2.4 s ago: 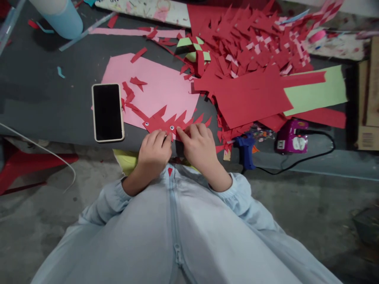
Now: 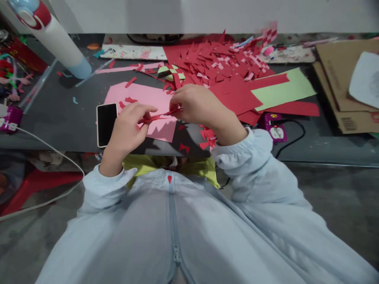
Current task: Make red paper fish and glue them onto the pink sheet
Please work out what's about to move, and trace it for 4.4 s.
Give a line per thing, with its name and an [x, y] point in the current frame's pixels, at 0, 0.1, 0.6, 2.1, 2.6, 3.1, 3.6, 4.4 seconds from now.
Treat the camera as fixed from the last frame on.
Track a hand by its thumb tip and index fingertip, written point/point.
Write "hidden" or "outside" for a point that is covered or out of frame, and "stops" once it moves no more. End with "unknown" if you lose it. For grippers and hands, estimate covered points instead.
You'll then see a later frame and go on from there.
spiky red paper fish with googly eyes: [159, 118] [161, 122] [167, 134] [168, 131] stops
left hand: [145, 123]/[155, 111] [145, 129]/[154, 122] [164, 150]/[162, 139] [172, 146]/[170, 136] stops
right hand: [172, 112]/[171, 113] [175, 117]/[172, 120] [182, 143]/[175, 137] [183, 138]/[172, 133] [177, 140]/[170, 133] [176, 139]/[169, 132] [181, 126]/[176, 125] [180, 116]/[178, 119]

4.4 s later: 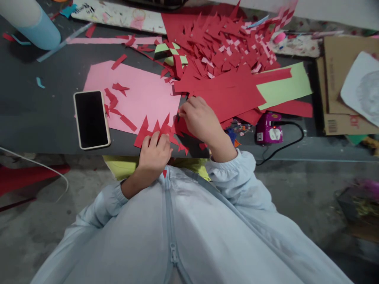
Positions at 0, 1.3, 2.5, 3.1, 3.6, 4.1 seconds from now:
left hand: [170, 148]/[169, 136] [170, 148]/[169, 136] [165, 145]/[163, 135] [138, 133]/[136, 123] [139, 134]/[132, 117] [138, 130]/[135, 113]
right hand: [180, 113]/[177, 115] [172, 127]/[168, 127] [204, 123]/[201, 125] [213, 135]/[207, 134] [213, 137]/[203, 134] [205, 133]/[201, 125]

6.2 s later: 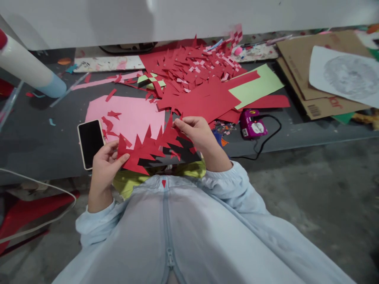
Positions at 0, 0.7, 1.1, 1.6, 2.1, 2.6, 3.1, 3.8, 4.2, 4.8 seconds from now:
spiky red paper fish with googly eyes: [151, 147] [116, 131] [119, 123] [145, 133] [149, 136] [148, 137] [146, 128] [147, 127] [146, 129] [147, 138]
left hand: [130, 155]/[121, 142] [105, 143]/[92, 132] [105, 134]/[106, 129] [117, 139]/[126, 138] [120, 131]/[127, 121] [145, 149]/[150, 144] [166, 147]/[168, 145] [171, 150]/[173, 147] [169, 151]/[165, 152] [152, 153]/[148, 161]
right hand: [173, 120]/[176, 130] [179, 126]/[181, 125] [167, 133]/[173, 127] [172, 128]/[175, 128] [169, 145]/[164, 146] [168, 160]/[166, 155] [219, 147]/[223, 147] [217, 150]/[223, 152] [219, 147]/[227, 150] [171, 142]/[175, 148]

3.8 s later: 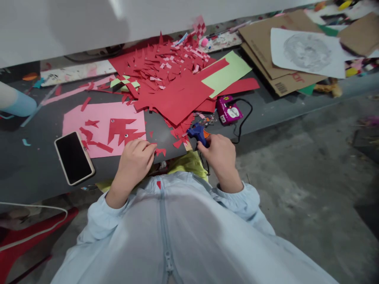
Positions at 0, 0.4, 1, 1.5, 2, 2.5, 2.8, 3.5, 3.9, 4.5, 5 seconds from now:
spiky red paper fish with googly eyes: [125, 133] [125, 135] [128, 143] [128, 144] [130, 143] stops
left hand: [153, 151]/[155, 148] [152, 152]/[149, 154] [135, 157]/[133, 166] [131, 161]/[131, 165] [137, 163]/[136, 155] [136, 156]/[135, 148] [135, 161]/[135, 158] [133, 165]/[134, 158] [141, 161]/[141, 152] [122, 139]/[110, 126] [116, 135]/[115, 134]
right hand: [200, 142]/[206, 144] [201, 139]/[209, 140] [153, 143]/[158, 148] [146, 146]/[151, 151] [152, 148]/[152, 150] [150, 153]/[149, 154] [150, 153]/[149, 153] [160, 151]/[160, 152] [155, 156]/[154, 156] [155, 157]/[153, 157] [154, 149]/[153, 150]

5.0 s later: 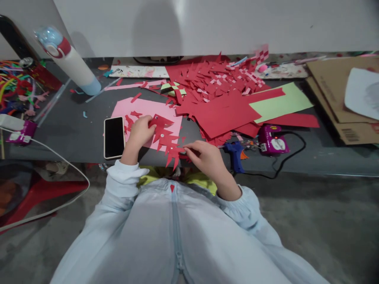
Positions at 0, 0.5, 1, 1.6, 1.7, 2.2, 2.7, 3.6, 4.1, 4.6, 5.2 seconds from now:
spiky red paper fish with googly eyes: [165, 136] [164, 139] [152, 139] [147, 145] [147, 144] [150, 138] [157, 134] [159, 139] [157, 150] [149, 144] [160, 128]
left hand: [154, 126]/[153, 125] [154, 125]/[151, 124] [147, 123]/[143, 128] [145, 143]/[143, 139] [144, 143]/[142, 141] [145, 133]/[142, 135] [159, 133]/[150, 131] [162, 140]/[152, 136] [156, 151]/[147, 153] [149, 145]/[144, 143] [158, 128]/[151, 130]
right hand: [186, 149]/[182, 150] [168, 141]/[169, 132] [157, 137]/[158, 136] [151, 142]/[154, 135] [152, 144]/[155, 134] [155, 144]/[155, 142] [161, 139]/[159, 138] [163, 145]/[160, 143] [157, 160]/[158, 157] [161, 154]/[163, 150] [184, 130]/[183, 130]

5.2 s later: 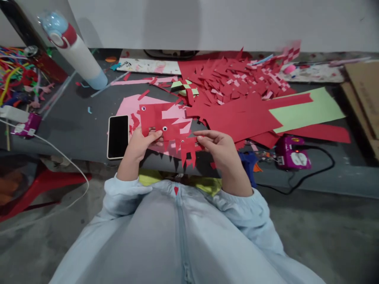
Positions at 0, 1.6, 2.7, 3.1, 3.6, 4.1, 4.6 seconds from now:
spiky red paper fish with googly eyes: [169, 132] [159, 114] [158, 108] stops
long narrow red paper strip: hidden hidden hidden hidden [219, 108] [191, 106] [174, 119]
small notched red paper scrap: hidden [190, 161] [190, 161] [190, 161] [190, 161] [191, 160] [207, 157]
left hand: [166, 132]/[158, 132] [144, 110]/[142, 110] [180, 138]/[178, 135] [190, 115]/[191, 112] [190, 108]/[193, 110] [173, 107]/[175, 105] [147, 118]/[151, 112]
right hand: [195, 136]/[192, 135] [185, 113]/[184, 107] [209, 147]/[205, 152] [218, 151]/[214, 156] [224, 151]/[218, 156] [192, 169]/[185, 162] [211, 159]/[207, 154]

